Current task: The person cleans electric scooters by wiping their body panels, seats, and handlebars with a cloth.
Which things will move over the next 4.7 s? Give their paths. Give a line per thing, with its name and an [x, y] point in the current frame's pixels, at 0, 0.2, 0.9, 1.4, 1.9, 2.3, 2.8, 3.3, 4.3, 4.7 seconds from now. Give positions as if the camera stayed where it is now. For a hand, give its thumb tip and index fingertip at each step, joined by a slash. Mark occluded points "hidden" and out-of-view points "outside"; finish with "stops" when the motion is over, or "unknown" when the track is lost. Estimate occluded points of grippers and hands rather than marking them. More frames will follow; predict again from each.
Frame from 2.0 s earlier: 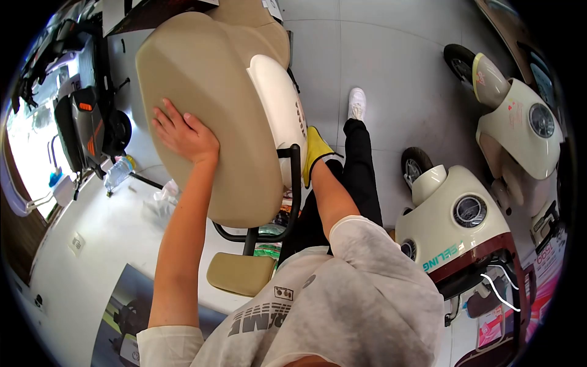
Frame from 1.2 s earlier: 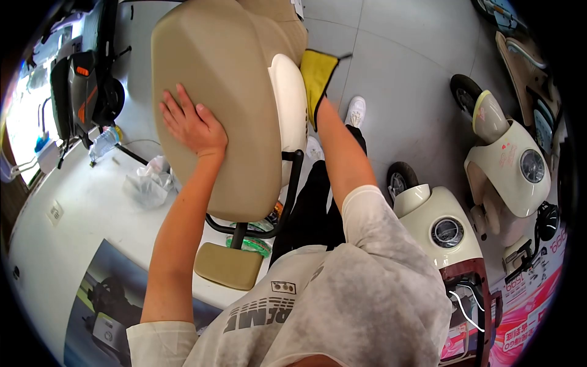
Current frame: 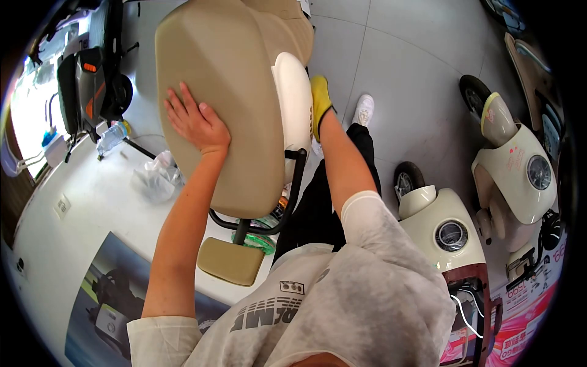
yellow and gray cleaning cloth: [320, 101] [310, 52] [322, 90] [308, 174] [322, 114] [317, 51] [406, 66] hidden hidden hidden
right hand: [301, 84]/[303, 81] [288, 44]/[289, 43] [303, 85]/[303, 83] [296, 161]/[296, 159] [303, 101]/[303, 98] [291, 38]/[292, 34] [379, 57]/[378, 48] unknown

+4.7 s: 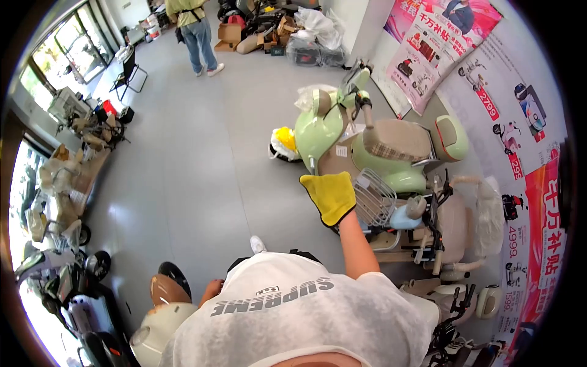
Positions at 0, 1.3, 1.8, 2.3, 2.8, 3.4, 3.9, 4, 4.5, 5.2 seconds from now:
yellow and gray cleaning cloth: [331, 195] [222, 73] [149, 83] [126, 81] [93, 91] [69, 99] [70, 113] [69, 114] [73, 114] [74, 112]
left hand: [223, 280]/[224, 279] [191, 203]/[193, 209] [144, 191]/[147, 196] [135, 167]/[138, 173] [128, 179]/[132, 182] [86, 183]/[89, 186] [89, 172]/[92, 175] [84, 169]/[87, 172] [66, 120]/[70, 121] [68, 117]/[72, 118]
right hand: [319, 187]/[320, 184] [212, 75]/[212, 75] [144, 87]/[144, 87] [122, 86]/[122, 86] [90, 97]/[90, 97] [66, 102]/[66, 102] [67, 115]/[68, 115] [67, 116]/[68, 116] [73, 116]/[73, 116] [74, 112]/[74, 112]

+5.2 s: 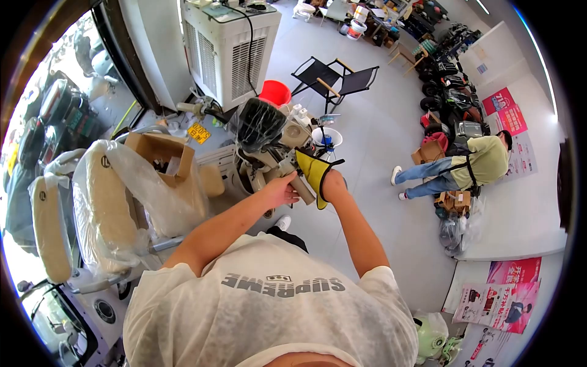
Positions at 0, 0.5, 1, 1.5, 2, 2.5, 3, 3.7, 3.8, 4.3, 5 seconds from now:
yellow and gray cleaning cloth: [314, 174] [320, 207] [285, 182] [288, 195] [302, 213] [334, 193] [311, 171] [341, 179] [352, 177] [339, 186] [287, 193]
three-wheel scooter handlebar with plastic-wrapped display: [259, 125] [257, 124] [258, 125] [258, 124] [259, 124] [260, 123] [266, 123] [273, 124] stops
left hand: [292, 171]/[296, 181] [200, 212]/[210, 220] [197, 203]/[207, 209] [266, 173]/[265, 167] [283, 181]/[281, 165] [285, 181]/[280, 166] [296, 194]/[284, 190] [292, 194]/[290, 196] [300, 195]/[294, 193] [335, 195]/[328, 188] [263, 192]/[259, 192]
right hand: [315, 178]/[312, 171] [318, 204]/[315, 194] [287, 188]/[298, 175] [295, 189]/[301, 177] [304, 207]/[313, 197] [346, 177]/[340, 178] [317, 158]/[308, 157] [350, 164]/[340, 169] [362, 163]/[350, 170] [340, 182]/[337, 189] [309, 196]/[307, 180]

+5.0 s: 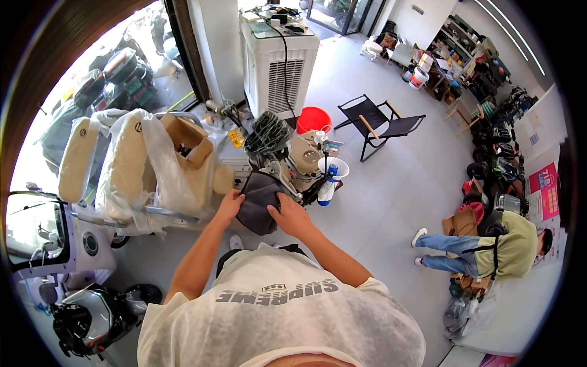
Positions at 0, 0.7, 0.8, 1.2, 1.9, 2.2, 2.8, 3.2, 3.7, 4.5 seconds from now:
yellow and gray cleaning cloth: [260, 202] [262, 200] [268, 200] [270, 194] [272, 198] [272, 200] [208, 147] [205, 101] [204, 96] [209, 106]
three-wheel scooter handlebar with plastic-wrapped display: [268, 135] [268, 135] [267, 135] [267, 134] [268, 136] [263, 134] [249, 126] [247, 122] stops
left hand: [243, 194]/[242, 194] [242, 196]/[236, 196] [260, 192]/[259, 196] [274, 186]/[276, 191] [267, 180]/[273, 189] [263, 184]/[271, 195] [203, 140]/[206, 144] [198, 98]/[197, 97] [200, 91]/[201, 89] [203, 102]/[212, 99]
right hand: [270, 208]/[280, 195] [268, 208]/[271, 189] [269, 209]/[271, 191] [278, 185]/[284, 178] [280, 188]/[285, 179] [280, 183]/[286, 178] [255, 181]/[259, 169] stops

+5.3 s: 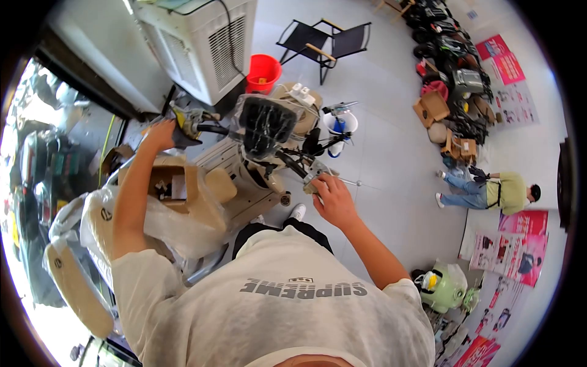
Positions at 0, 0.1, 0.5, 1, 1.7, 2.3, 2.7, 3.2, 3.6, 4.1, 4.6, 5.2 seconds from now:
yellow and gray cleaning cloth: [183, 131] [186, 131] [191, 127] [191, 126] [188, 127] [176, 125] [197, 125] [205, 124] [190, 121] [188, 124] [192, 123] [206, 168]
three-wheel scooter handlebar with plastic-wrapped display: [264, 126] [265, 126] [270, 125] [275, 127] [278, 128] [270, 128] [267, 130] [268, 128] [267, 129] [266, 127] [263, 127] [260, 127]
left hand: [172, 142]/[173, 123] [172, 138]/[174, 125] [186, 131]/[183, 122] [176, 135]/[177, 120] [168, 135]/[171, 120] [154, 116]/[156, 115] [193, 105]/[190, 106] [198, 109]/[192, 112] [174, 111]/[175, 108] [178, 109]/[181, 108] [174, 121]/[180, 107] [200, 167]/[200, 158]
right hand: [317, 196]/[316, 182] [316, 196]/[321, 179] [317, 199]/[327, 181] [316, 200]/[326, 190] stops

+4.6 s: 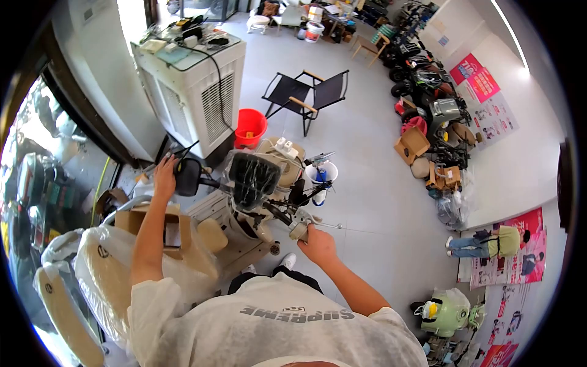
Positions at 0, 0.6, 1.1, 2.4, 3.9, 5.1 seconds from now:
yellow and gray cleaning cloth: [186, 174] [199, 217] [221, 213] [240, 192] [191, 327] [180, 324]
three-wheel scooter handlebar with plastic-wrapped display: [250, 180] [248, 180] [248, 180] [252, 175] [249, 204] [245, 188]
left hand: [171, 172]/[175, 159] [194, 216]/[195, 207] [213, 204]/[220, 199] [259, 194]/[255, 178] [195, 324]/[184, 316] [199, 318]/[194, 313]

